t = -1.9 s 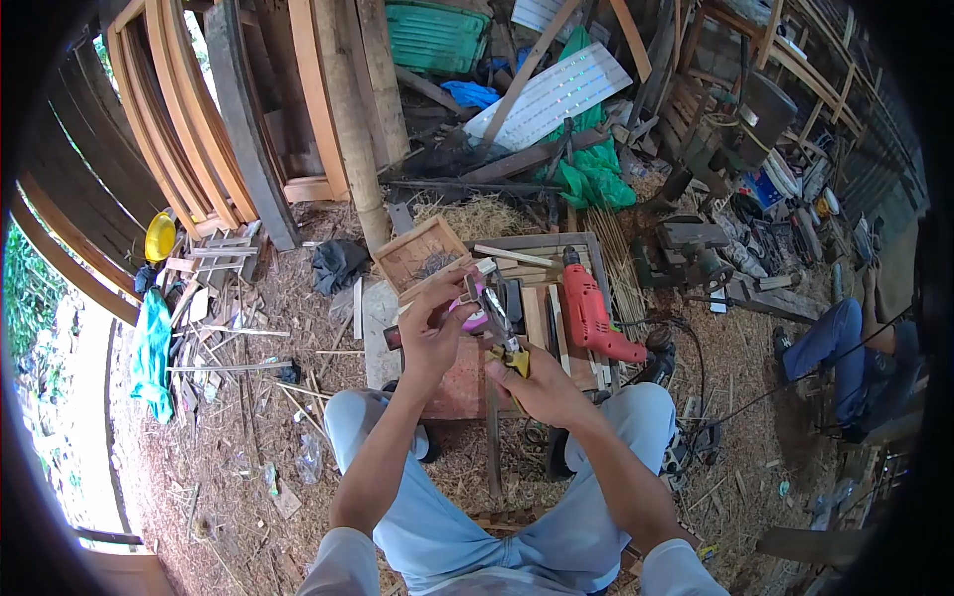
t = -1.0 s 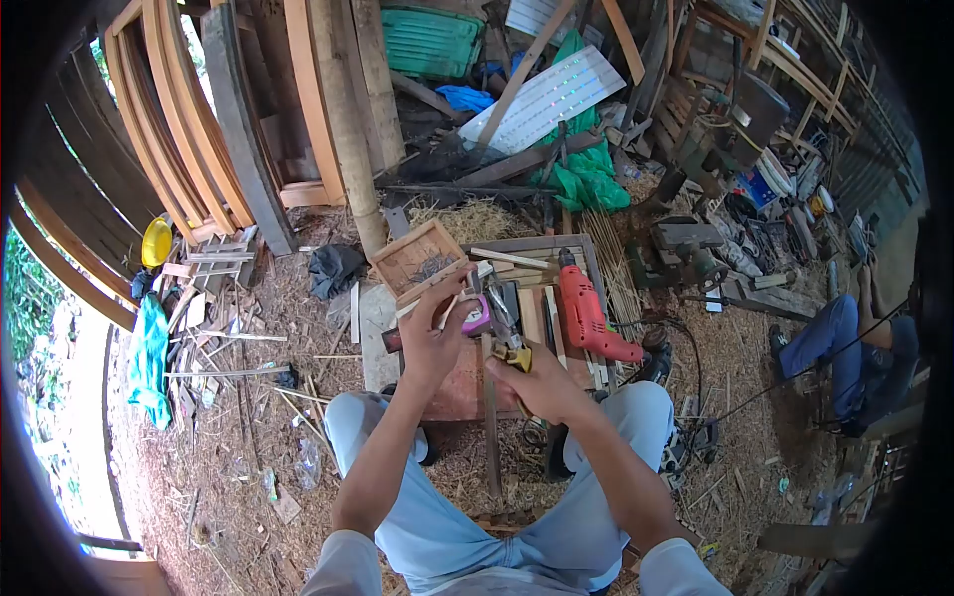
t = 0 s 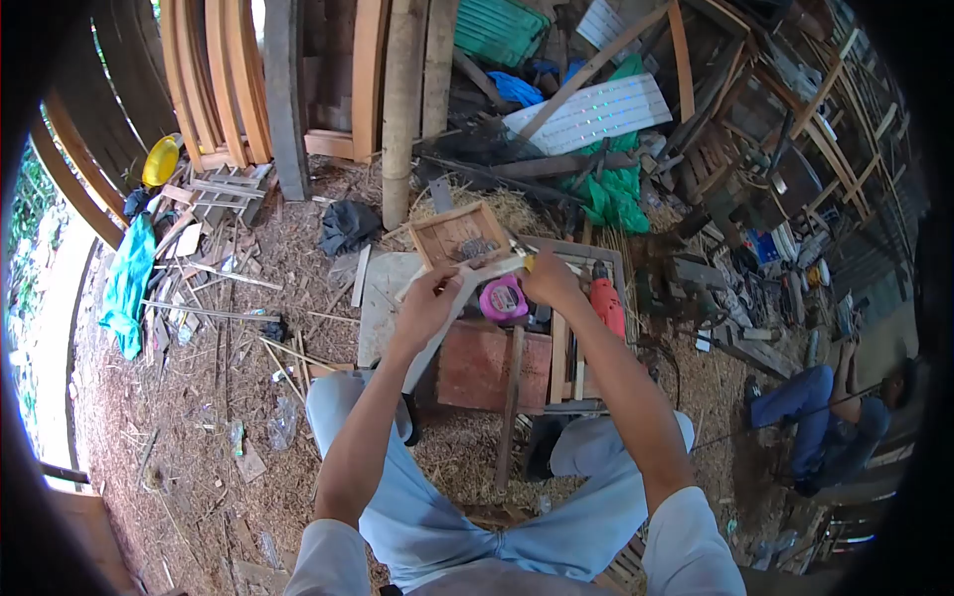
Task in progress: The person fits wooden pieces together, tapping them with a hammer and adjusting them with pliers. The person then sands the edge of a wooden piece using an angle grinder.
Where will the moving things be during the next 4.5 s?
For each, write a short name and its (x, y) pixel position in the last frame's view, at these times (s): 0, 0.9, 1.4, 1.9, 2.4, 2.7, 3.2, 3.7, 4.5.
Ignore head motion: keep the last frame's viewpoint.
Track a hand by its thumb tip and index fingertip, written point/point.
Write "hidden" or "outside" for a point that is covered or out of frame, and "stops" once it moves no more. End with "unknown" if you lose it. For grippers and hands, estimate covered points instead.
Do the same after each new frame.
pale joined wooden strip: (437, 331) (436, 360) (437, 347) stops
yellow-handled pliers: (529, 259) (570, 324) stops
wooden-handled hammer: (511, 399) (520, 400) (534, 361) (524, 362) (529, 355) (531, 353) (526, 366) (537, 359) (531, 371)
left hand: (459, 277)/(458, 271) (473, 357)/(484, 327) (467, 351)/(472, 330) (464, 351)/(469, 340) stops
right hand: (521, 275)/(540, 251) (506, 371)/(533, 339) (524, 355)/(531, 329) (518, 354)/(523, 336) (521, 352)/(525, 335) (523, 352)/(527, 337) (521, 361)/(524, 343) (527, 354)/(530, 335) (520, 360)/(523, 340)

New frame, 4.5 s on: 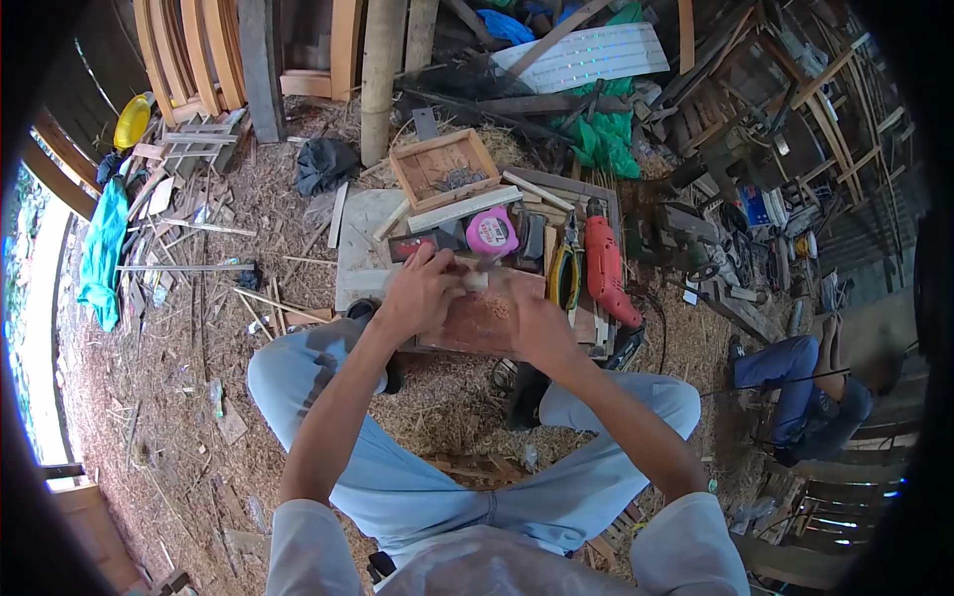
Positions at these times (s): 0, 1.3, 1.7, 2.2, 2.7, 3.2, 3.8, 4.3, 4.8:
pale joined wooden strip: (416, 280) (449, 288) (490, 307) (499, 334) (521, 322) (541, 262) (517, 242) (504, 215) (477, 182)
wooden-handled hammer: (525, 310) (578, 327) (631, 343) (662, 349) (669, 347) (688, 323) (678, 322) (674, 319) (615, 307)
left hand: (450, 291)/(458, 274) (499, 264)/(507, 231) (565, 273)/(577, 256) (573, 294)/(592, 270) (602, 282)/(606, 276) (565, 309)/(569, 264) (495, 296)/(488, 280) (445, 242)/(442, 227) (490, 201)/(445, 139)
right hand: (511, 298)/(515, 276) (566, 279)/(558, 276) (606, 300)/(611, 275) (650, 295)/(645, 265) (653, 309)/(649, 262) (682, 267)/(681, 220) (680, 259)/(683, 240) (662, 271)/(678, 252) (599, 259)/(613, 247)

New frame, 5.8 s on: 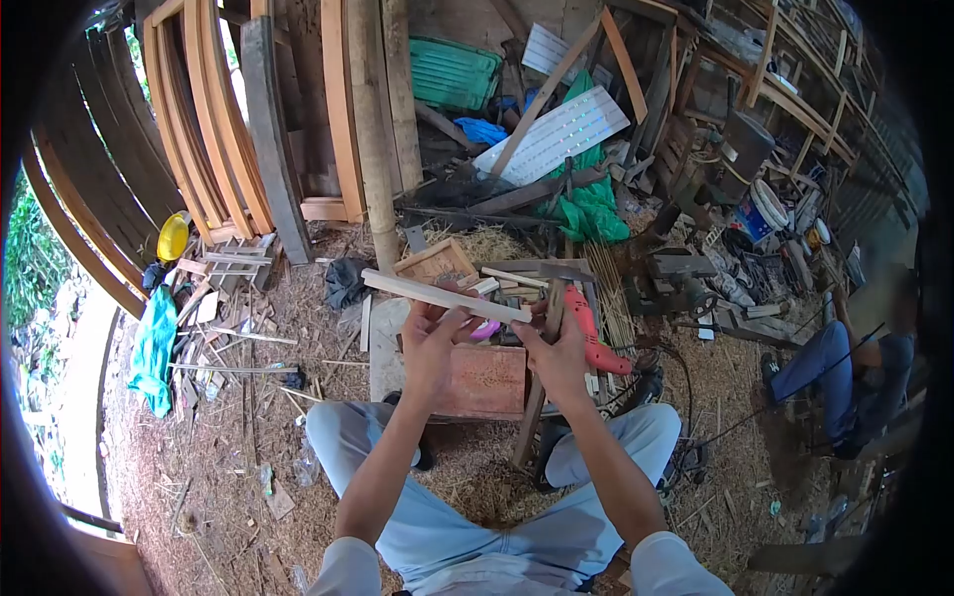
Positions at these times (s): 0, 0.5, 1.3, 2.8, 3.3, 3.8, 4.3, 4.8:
pale joined wooden strip: (446, 297) (463, 299) (493, 337) stops
wooden-handled hammer: (543, 362) (520, 357) (522, 366) stops
black angle grinder: hidden hidden hidden (660, 387) (742, 292) (673, 313) (595, 319) (597, 320)
left hand: (460, 303)/(454, 282) (457, 301)/(462, 300) (489, 340)/(490, 326) (649, 418)/(645, 410) (718, 360)/(710, 329) (634, 392)/(634, 342) (568, 405)/(566, 339) (557, 396)/(564, 347)
right hand: (522, 317)/(533, 301) (512, 337)/(521, 312) (652, 326)/(657, 317) (642, 400)/(649, 407) (724, 310)/(737, 314) (671, 302)/(656, 300) (592, 296)/(589, 296) (586, 309)/(591, 305)

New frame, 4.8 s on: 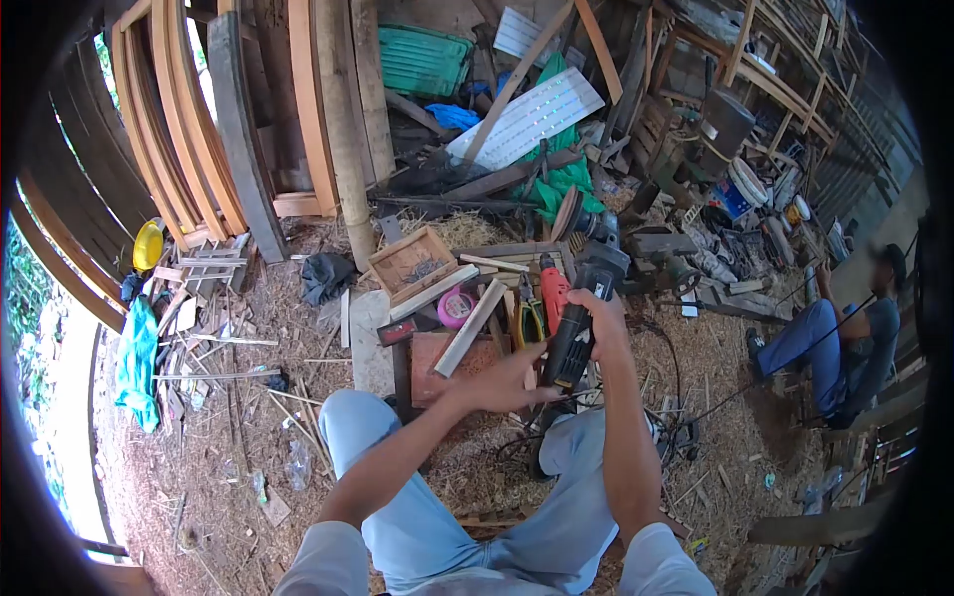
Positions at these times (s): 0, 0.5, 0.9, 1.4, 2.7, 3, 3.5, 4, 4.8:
pale joined wooden strip: (470, 328) (467, 303) (440, 281) (424, 292) (413, 309) (393, 348) (391, 355) (394, 360) (395, 361)
black angle grinder: (583, 302) (584, 316) (570, 334) (545, 350) (543, 353) (523, 365) (518, 373) (509, 374) (509, 375)
left hand: (547, 383)/(550, 332) (472, 309)/(460, 292) (448, 289)/(447, 261) (438, 296)/(439, 272) (431, 316)/(431, 295) (400, 348)/(407, 331) (407, 356)/(408, 334) (407, 363)/(409, 345) (408, 362)/(409, 345)
right hand: (571, 292)/(576, 287) (573, 308)/(576, 306) (555, 340)/(564, 327) (532, 355)/(536, 348) (528, 358)/(530, 354) (510, 373)/(511, 368) (505, 380)/(508, 379) (496, 384)/(500, 383) (497, 387)/(500, 382)

